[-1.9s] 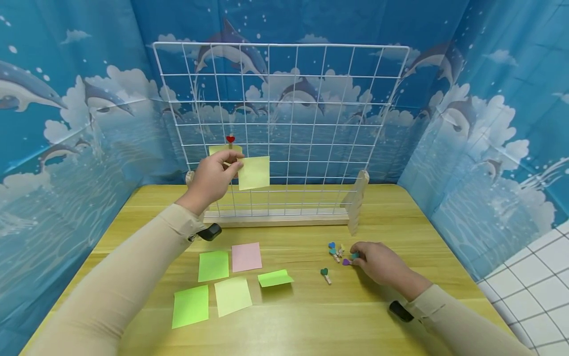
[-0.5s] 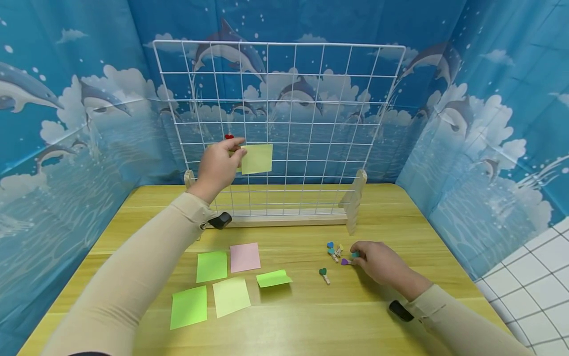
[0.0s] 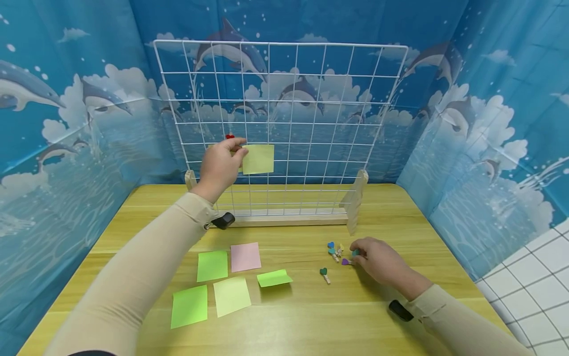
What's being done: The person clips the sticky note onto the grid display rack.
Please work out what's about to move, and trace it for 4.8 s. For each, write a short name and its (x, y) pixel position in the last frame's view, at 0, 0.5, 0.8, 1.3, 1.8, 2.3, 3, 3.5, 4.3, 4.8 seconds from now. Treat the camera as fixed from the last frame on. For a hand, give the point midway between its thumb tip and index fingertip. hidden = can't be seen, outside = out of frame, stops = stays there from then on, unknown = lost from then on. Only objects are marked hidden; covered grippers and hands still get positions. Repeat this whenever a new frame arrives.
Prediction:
teal heart clothespin: (355, 253) (346, 247) (338, 242) (324, 217) (302, 184) (280, 158) (267, 143) (262, 143) stops
right hand: (360, 255) (353, 247) (346, 243) (334, 217) (313, 184) (291, 156) (277, 140) (272, 140) stops

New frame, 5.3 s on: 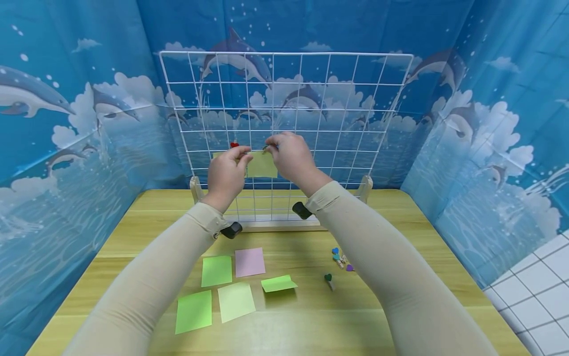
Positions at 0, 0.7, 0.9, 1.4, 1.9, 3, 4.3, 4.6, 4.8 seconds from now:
right hand: (275, 146) (273, 145) (273, 145) (274, 144) (276, 143) (275, 145) (279, 149) (286, 157) (290, 162)

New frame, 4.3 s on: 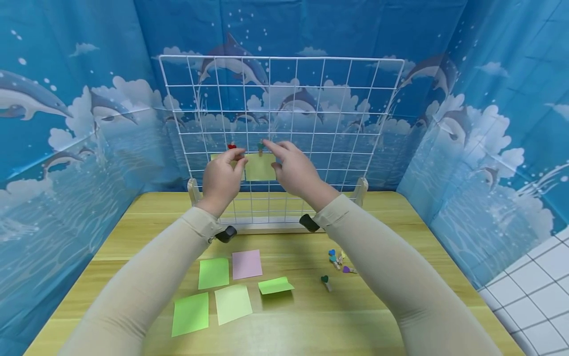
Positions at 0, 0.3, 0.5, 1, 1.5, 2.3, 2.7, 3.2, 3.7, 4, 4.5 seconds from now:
left hand: (255, 154) (252, 158) (250, 161) (245, 174) (241, 186) (237, 200) (237, 204) (239, 212) (238, 219) (237, 223) unknown
right hand: (275, 151) (282, 159) (287, 164) (301, 177) (314, 187) (324, 200) (327, 205) (330, 212) (332, 222) (332, 227) unknown

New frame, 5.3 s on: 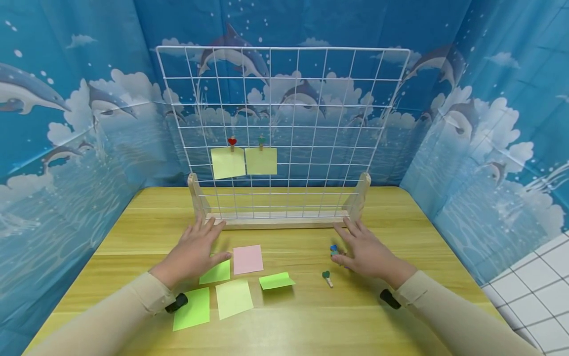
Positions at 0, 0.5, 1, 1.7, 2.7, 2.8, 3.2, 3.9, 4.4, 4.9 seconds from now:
left hand: (237, 238) (235, 242) (233, 246) (228, 252) (224, 259) stops
right hand: (342, 240) (345, 244) (347, 248) (353, 256) (358, 267) stops

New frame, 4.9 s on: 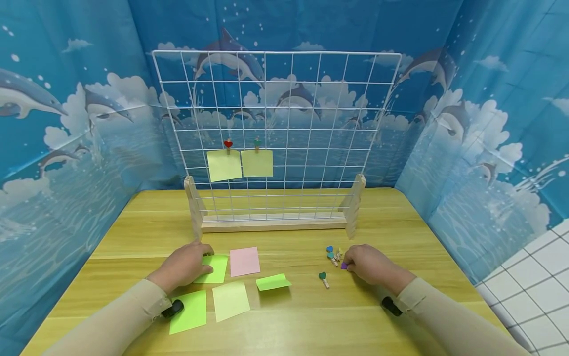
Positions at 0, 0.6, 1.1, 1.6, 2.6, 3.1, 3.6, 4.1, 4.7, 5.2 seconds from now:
bright green sticky note: (213, 269) (212, 270) (212, 263) (212, 256) (227, 245) (237, 237) (248, 228) (259, 215) (268, 206) (276, 195)
purple heart clothespin: (345, 266) (345, 266) (345, 266) (346, 266) (343, 257) (343, 254) (342, 251) (344, 248) (343, 245) (344, 240)
left hand: (221, 264) (218, 258) (217, 251) (219, 243) (228, 232) (240, 227) (250, 217) (260, 204) (271, 195) (278, 181)
right hand: (355, 270) (355, 270) (355, 269) (355, 270) (351, 261) (350, 257) (349, 253) (350, 250) (350, 245) (351, 241)

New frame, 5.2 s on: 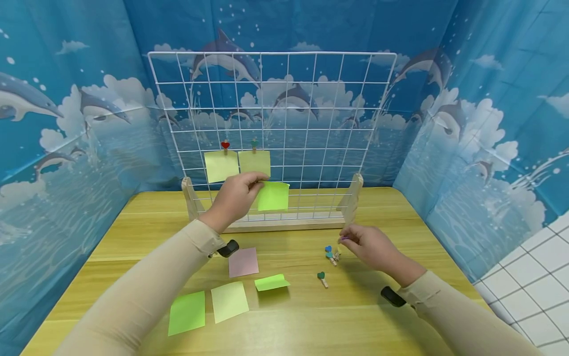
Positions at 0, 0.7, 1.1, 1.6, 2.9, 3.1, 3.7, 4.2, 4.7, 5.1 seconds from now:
bright green sticky note: (273, 196) (283, 183) (286, 174) (288, 169) (288, 167) stops
purple heart clothespin: (342, 239) (344, 233) (342, 231) (343, 228) (328, 204) (323, 187) (302, 154) (296, 149) stops
left hand: (276, 182) (283, 169) (286, 156) (288, 151) stops
right hand: (349, 241) (352, 234) (352, 232) (352, 230) (337, 203) (332, 188) (311, 155) (306, 149) stops

